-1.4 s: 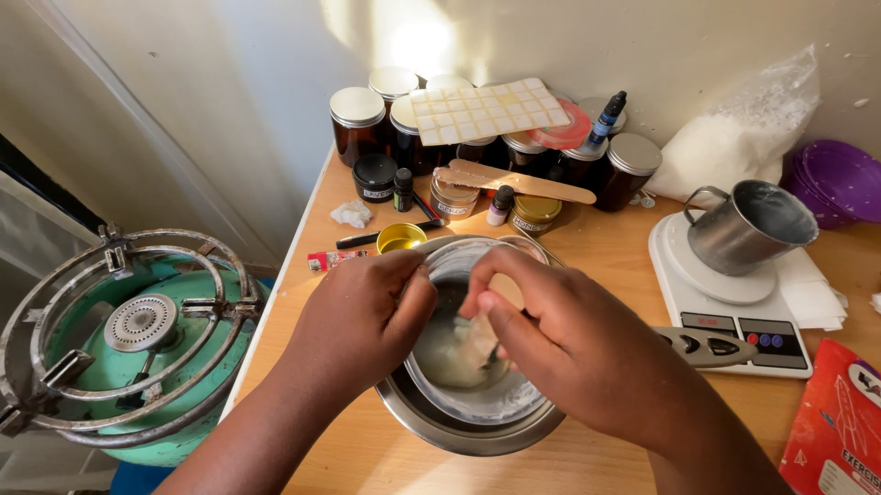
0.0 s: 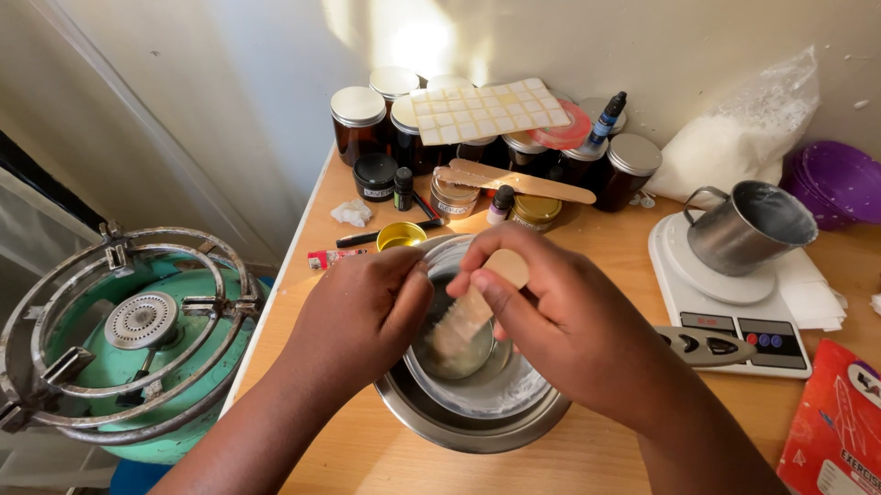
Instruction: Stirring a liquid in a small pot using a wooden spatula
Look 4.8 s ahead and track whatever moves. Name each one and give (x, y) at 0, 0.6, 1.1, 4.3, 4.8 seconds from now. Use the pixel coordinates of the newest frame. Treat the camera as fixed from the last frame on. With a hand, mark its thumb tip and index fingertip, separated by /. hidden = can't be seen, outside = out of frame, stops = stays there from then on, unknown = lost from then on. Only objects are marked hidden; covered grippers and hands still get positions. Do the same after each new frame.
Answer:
wax-coated wooden spatula: (475, 307) (513, 274) (509, 288) (564, 339) (564, 339)
left hand: (422, 274)/(396, 307) (422, 276)/(395, 308) (419, 274)/(391, 307) (423, 278)/(411, 311) (424, 283)/(413, 311)
right hand: (475, 276)/(469, 280) (515, 245)/(508, 239) (495, 265)/(500, 262) unknown

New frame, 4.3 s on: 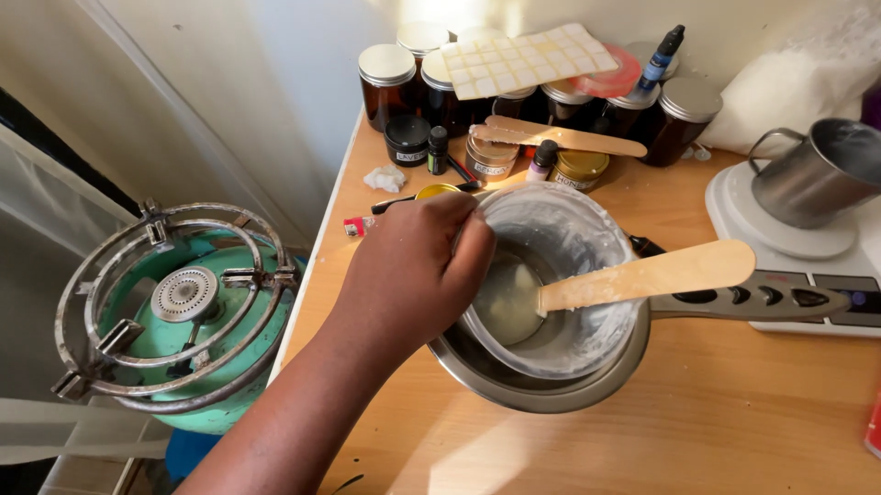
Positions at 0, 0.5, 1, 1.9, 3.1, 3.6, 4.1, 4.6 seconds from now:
wax-coated wooden spatula: (647, 276) (647, 276) (647, 276) (647, 276) (596, 223) (596, 215) (592, 219) (601, 220)
left hand: (481, 222)/(467, 261) (483, 227)/(469, 260) (470, 228)/(441, 262) (474, 227)/(445, 262) (471, 220)/(457, 258) (472, 221)/(454, 259) (472, 221)/(451, 258) (474, 222)/(463, 257)

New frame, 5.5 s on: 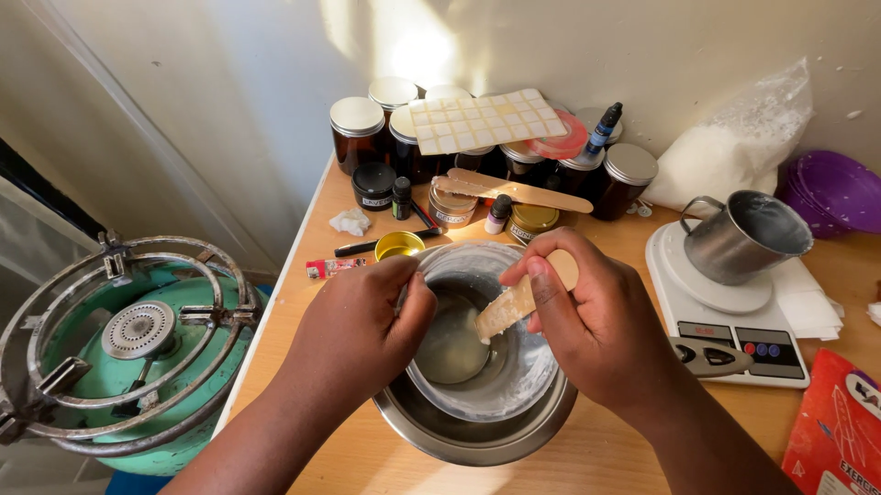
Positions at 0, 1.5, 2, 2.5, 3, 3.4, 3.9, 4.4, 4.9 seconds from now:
wax-coated wooden spatula: (523, 297) (521, 280) (515, 284) (512, 282) (502, 296) (515, 289) (515, 282) stops
right hand: (532, 263)/(520, 277) (540, 253)/(529, 258) (531, 258)/(519, 263) (528, 256)/(520, 260) (512, 282)/(488, 279) (528, 272)/(504, 270) (527, 261)/(518, 263) (529, 263)/(523, 261) (534, 268)/(521, 255)

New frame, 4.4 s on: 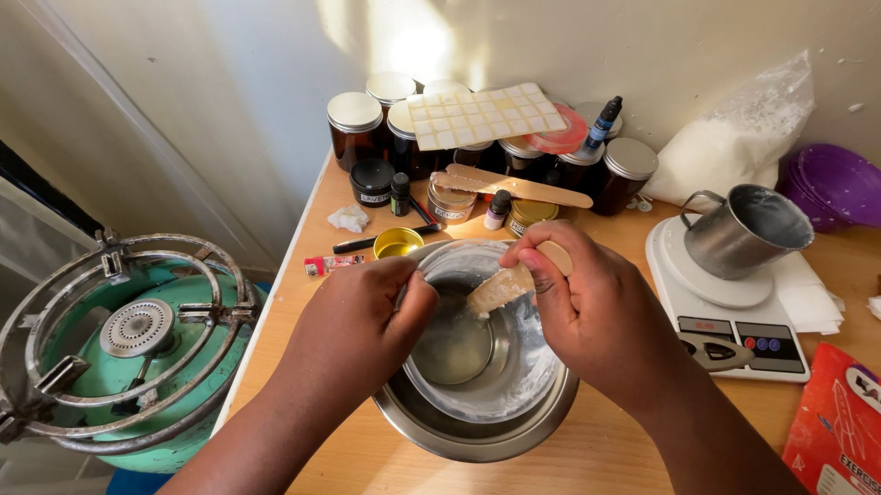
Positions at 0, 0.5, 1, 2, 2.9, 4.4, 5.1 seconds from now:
wax-coated wooden spatula: (515, 279) (518, 277) (530, 274) (490, 327) (495, 330) (505, 313) (508, 321)
right hand: (528, 259)/(522, 256) (533, 264)/(519, 251) (546, 256)/(532, 252) (506, 301)/(488, 307) (502, 315)/(481, 313) (511, 293)/(495, 306) (509, 303)/(496, 310)

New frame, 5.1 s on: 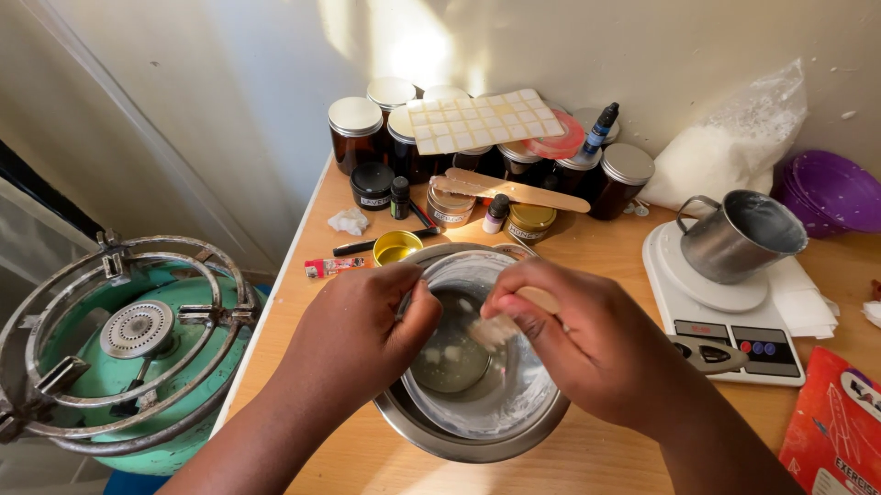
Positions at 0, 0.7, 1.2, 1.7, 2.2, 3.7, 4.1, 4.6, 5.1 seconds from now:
right hand: (508, 304)/(495, 311) (505, 307)/(489, 316) (500, 312)/(488, 324) (497, 307)/(494, 318) (500, 309)/(482, 317) (512, 293)/(498, 290) (509, 293)/(498, 290) (511, 288)/(496, 289) (502, 296)/(490, 300)

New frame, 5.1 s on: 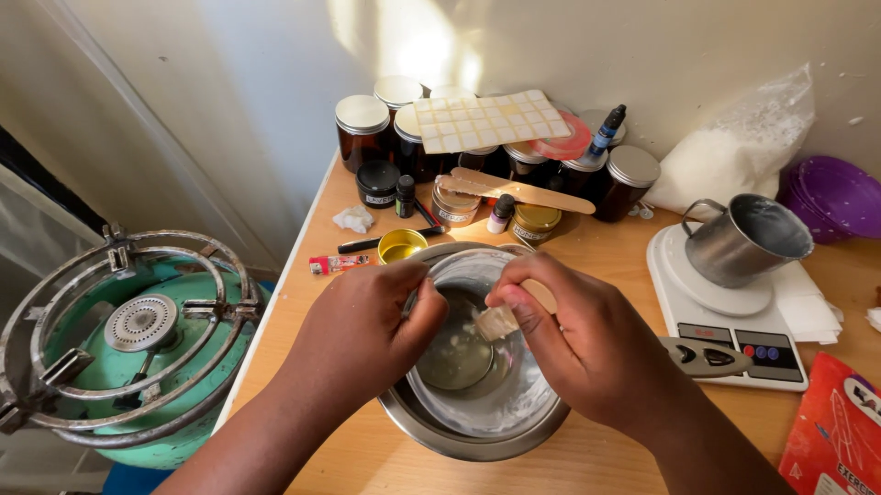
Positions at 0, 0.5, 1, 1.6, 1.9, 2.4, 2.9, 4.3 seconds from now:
wax-coated wooden spatula: (509, 315) (487, 336) (514, 332) (494, 341) (534, 293) (524, 310) (500, 330) (508, 326)
right hand: (509, 294)/(497, 299) (502, 318)/(482, 322) (495, 339)/(464, 323) (499, 319)/(478, 326) (543, 270)/(525, 277) (531, 275)/(523, 286) (509, 301)/(497, 306) (511, 295)/(506, 306)

